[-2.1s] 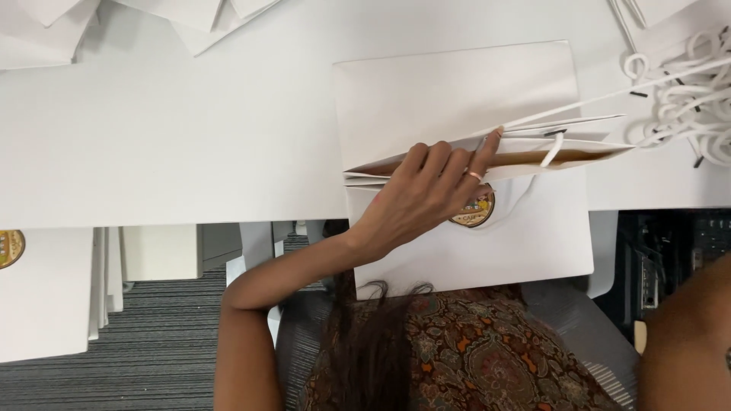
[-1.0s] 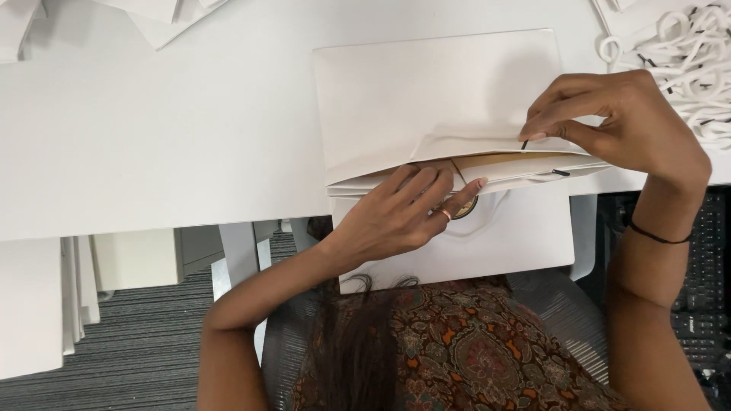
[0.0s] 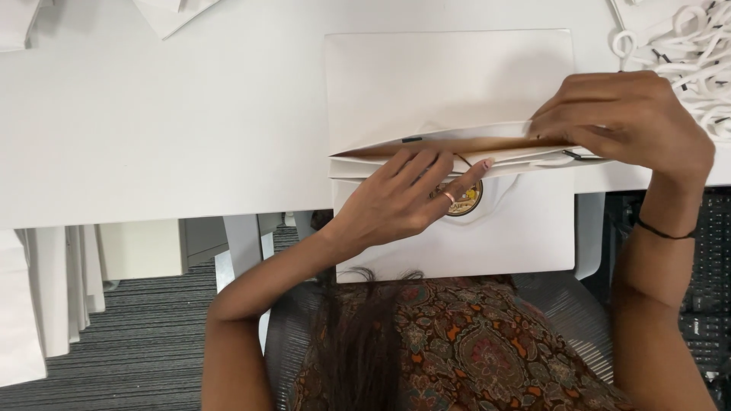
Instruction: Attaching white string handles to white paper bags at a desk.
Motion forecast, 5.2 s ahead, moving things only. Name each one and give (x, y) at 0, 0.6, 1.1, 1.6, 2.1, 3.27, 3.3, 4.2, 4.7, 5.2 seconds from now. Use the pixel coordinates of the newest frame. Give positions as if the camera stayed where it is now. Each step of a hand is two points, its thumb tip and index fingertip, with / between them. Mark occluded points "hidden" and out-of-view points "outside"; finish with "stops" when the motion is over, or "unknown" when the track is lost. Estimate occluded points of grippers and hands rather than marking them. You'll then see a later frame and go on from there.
white paper bag with round logo: (452, 158) (449, 155) (449, 161) (450, 162) (452, 164) (456, 165) (455, 164) outside outside outside
white string handle: (503, 126) (523, 111) (519, 110) (518, 110) (473, 151) (504, 49) (503, 49) hidden hidden hidden
white string handle: (489, 213) (494, 201) (507, 192) (482, 230) (456, 246) (465, 193) (464, 193) (160, 136) outside outside
left hand: (443, 183)/(484, 165) (439, 171)/(479, 147) (445, 172)/(474, 129) (436, 165)/(471, 121) (443, 211)/(473, 198) (355, 118)/(311, 68) (356, 118)/(310, 67) outside outside (379, 139)/(364, 98)
right hand: (551, 135)/(542, 125) (589, 139)/(581, 130) (515, 210)/(539, 196) (512, 267)/(517, 254) (522, 152)/(524, 151) (557, 163)/(605, 169) (555, 160)/(607, 168) (551, 150)/(573, 119) (552, 157)/(571, 128) (623, 22)/(625, 14)

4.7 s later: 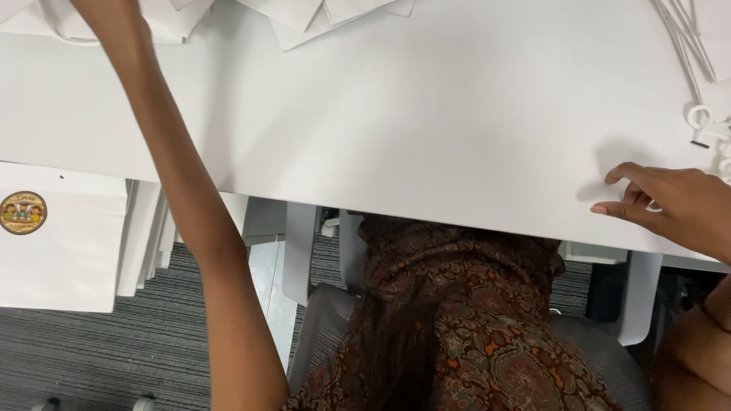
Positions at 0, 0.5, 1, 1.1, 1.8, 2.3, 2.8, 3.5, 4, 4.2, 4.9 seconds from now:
white paper bag with round logo: (143, 17) (132, 41) stops
white paper bag with round logo: hidden outside outside outside (482, 154) (475, 163) (485, 169) (493, 170) (488, 170) (495, 169) (504, 169)
white string handle: (71, 40) (105, 58) stops
white string handle: hidden hidden hidden hidden (684, 140) (673, 144) (696, 148) (610, 150) (539, 175) (559, 158) (551, 181)
left hand: outside (439, 168)/(433, 132) (456, 181)/(457, 144) (454, 179)/(454, 144) (416, 140)/(416, 118) (418, 151)/(427, 123) (436, 156)/(431, 140) (437, 154)/(437, 139) (435, 156)/(440, 138) (432, 169)/(453, 143) (442, 173)/(458, 152)
right hand: (599, 213)/(620, 191) (679, 104)/(682, 97) (662, 53)/(677, 58) (670, 47)/(675, 50) (622, 176)/(614, 174) (674, 145)/(670, 145) (696, 161)/(674, 135) (626, 149)/(605, 149) (588, 171)/(594, 161) (486, 199)/(474, 167) (472, 172)/(473, 168)

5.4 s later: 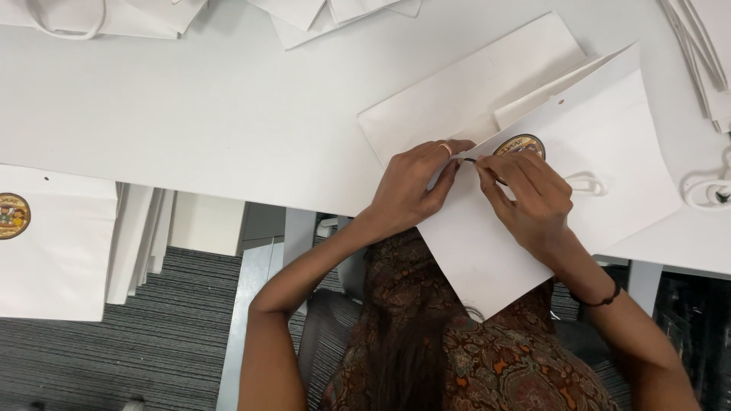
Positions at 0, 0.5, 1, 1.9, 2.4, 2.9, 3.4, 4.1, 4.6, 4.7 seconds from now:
white paper bag with round logo: (522, 166) (523, 164) (525, 169) (507, 173) (481, 187) (489, 190) (487, 190) (492, 198) (500, 200) (496, 202)
white string handle: (577, 183) (578, 188) (583, 190) (508, 205) (490, 202) (495, 210) (495, 212) (501, 219) (518, 222) (513, 222)
left hand: (454, 165)/(469, 144) (457, 169)/(470, 149) (463, 177)/(471, 163) (447, 155)/(442, 149) (415, 161)/(442, 142) (437, 163)/(447, 148) (440, 168)/(450, 158) (444, 181)/(459, 170) stops
right hand: (479, 164)/(486, 161) (467, 169)/(490, 153) (474, 168)/(491, 154) (537, 185)/(539, 177) (540, 146)/(544, 133) (544, 153)/(558, 144) (544, 155)/(561, 140) (546, 167)/(545, 155) (568, 156)/(561, 148) (597, 154)/(596, 143)

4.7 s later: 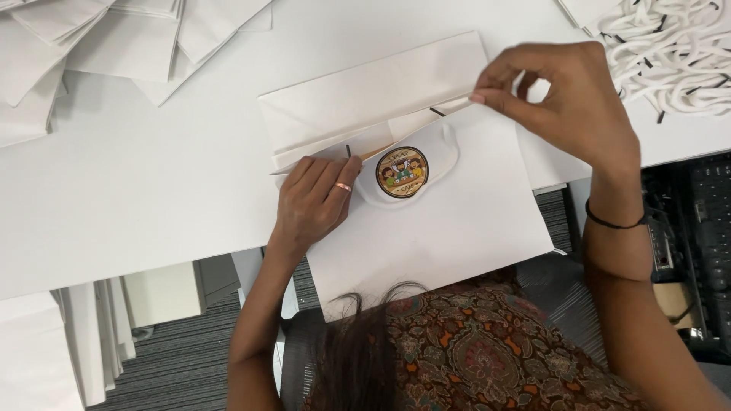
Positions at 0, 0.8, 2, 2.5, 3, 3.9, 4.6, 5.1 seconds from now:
white string handle: (419, 196) (422, 187) (452, 194) (448, 195) (450, 194) (452, 191) (454, 196) (446, 201)
white string handle: hidden (695, 24) (577, 17) (468, 92) (469, 96) (468, 106) (391, 158) (460, 112)
left hand: (350, 171)/(355, 157) (350, 161)/(349, 140) (380, 204)/(378, 203) (382, 202)/(374, 210) (386, 201)/(376, 208) (387, 201)/(381, 206) (388, 207)/(383, 204) (386, 203)/(371, 199)
right hand: (470, 103)/(470, 91) (664, 24)/(662, 25) (528, 45)/(521, 43) (371, 130)/(365, 127) (393, 147)/(371, 149) (381, 162)/(377, 149) (401, 153)/(378, 152) (512, 74)/(515, 95)

